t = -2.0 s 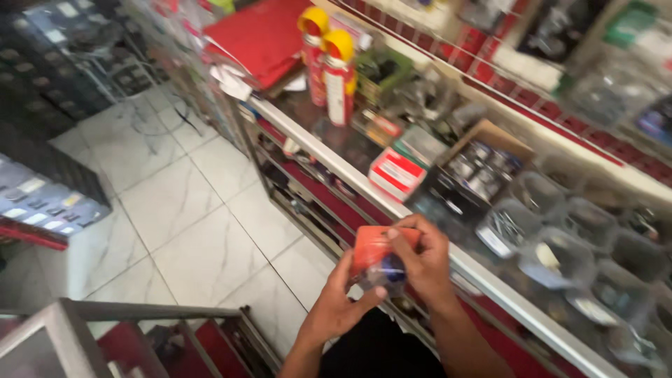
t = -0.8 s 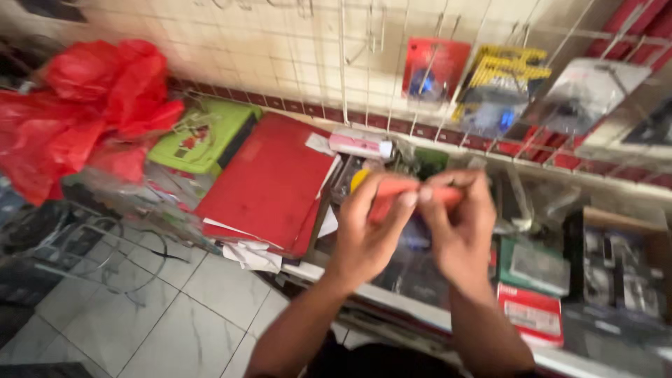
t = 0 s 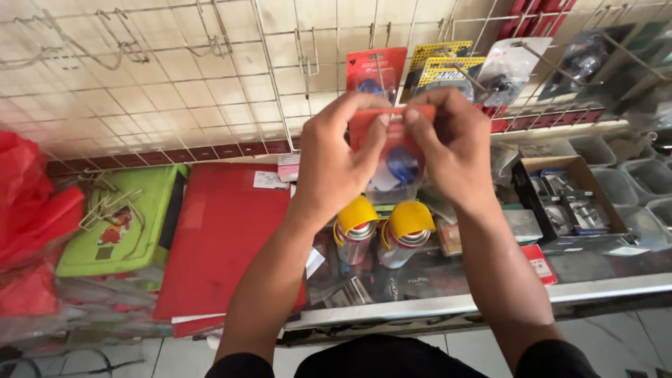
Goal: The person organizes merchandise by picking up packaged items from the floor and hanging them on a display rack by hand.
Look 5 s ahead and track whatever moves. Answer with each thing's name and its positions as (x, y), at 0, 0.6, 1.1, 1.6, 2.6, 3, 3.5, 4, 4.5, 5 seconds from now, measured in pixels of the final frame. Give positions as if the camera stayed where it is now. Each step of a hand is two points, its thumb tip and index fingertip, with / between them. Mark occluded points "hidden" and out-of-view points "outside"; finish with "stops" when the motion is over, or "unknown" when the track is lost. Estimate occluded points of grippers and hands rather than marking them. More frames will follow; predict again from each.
orange blister pack with blue part: (391, 152) (387, 97) (394, 89) (415, 105) hidden hidden hidden hidden hidden hidden
left hand: (385, 117)/(384, 105) (382, 80)/(374, 69) (386, 73)/(374, 53) (394, 162)/(369, 126) (658, 284)/(644, 258) outside outside outside outside outside
right hand: (411, 113)/(411, 110) (403, 83)/(413, 65) (403, 105)/(419, 72) (485, 175)/(500, 153) outside outside outside outside outside outside

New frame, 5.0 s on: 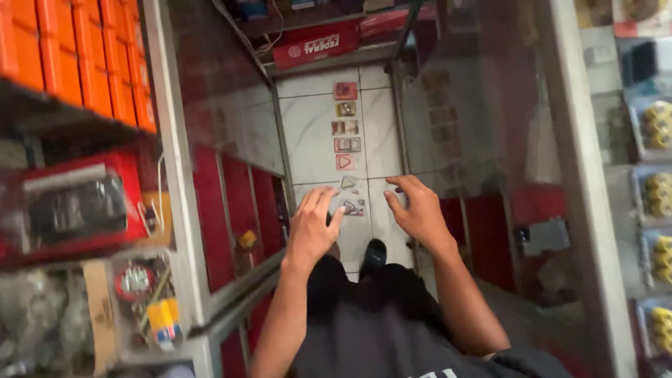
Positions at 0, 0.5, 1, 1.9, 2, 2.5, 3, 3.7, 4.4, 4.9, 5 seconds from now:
orange blister pack with red part: (345, 91) (345, 91) (345, 91) (345, 91) (403, 87) (402, 79) (403, 77) (385, 79) (379, 89) (371, 55) (368, 40)
left hand: (341, 209)/(335, 191) (366, 113)/(364, 100) (400, 85)/(396, 80) (408, 80)/(404, 77) (409, 79)/(406, 76) (402, 70)/(392, 57) (411, 68)/(396, 52) (394, 58)/(378, 47) (370, 54)/(366, 56) (351, 25)/(348, 24) (354, 20)/(343, 18)
right hand: (386, 194)/(387, 181) (402, 115)/(404, 108) (412, 78)/(412, 78) (416, 96)/(414, 94) (415, 95)/(413, 93) (418, 79)/(413, 75) (411, 68)/(410, 64) (396, 66)/(392, 73) (378, 58)/(376, 62) (377, 25)/(372, 32) (376, 13)/(369, 21)

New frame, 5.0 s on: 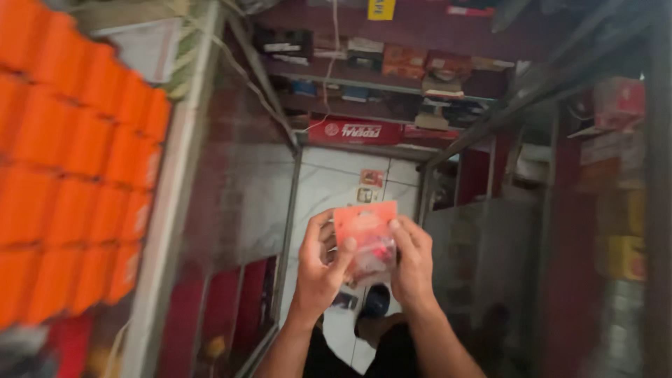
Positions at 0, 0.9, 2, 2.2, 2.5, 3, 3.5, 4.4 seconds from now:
orange blister pack with red part: (368, 242) outside hidden hidden hidden hidden hidden hidden
left hand: (351, 239)/(341, 213) outside unknown
right hand: (392, 227)/(378, 231) outside unknown

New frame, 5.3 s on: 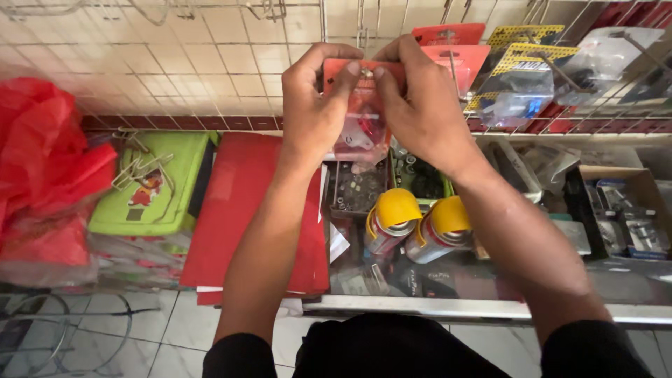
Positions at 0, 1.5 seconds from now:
orange blister pack with red part: (362, 107) (381, 54)
left hand: (357, 65)/(360, 55) (362, 44)/(343, 16)
right hand: (382, 70)/(384, 65) (390, 160)/(400, 111)

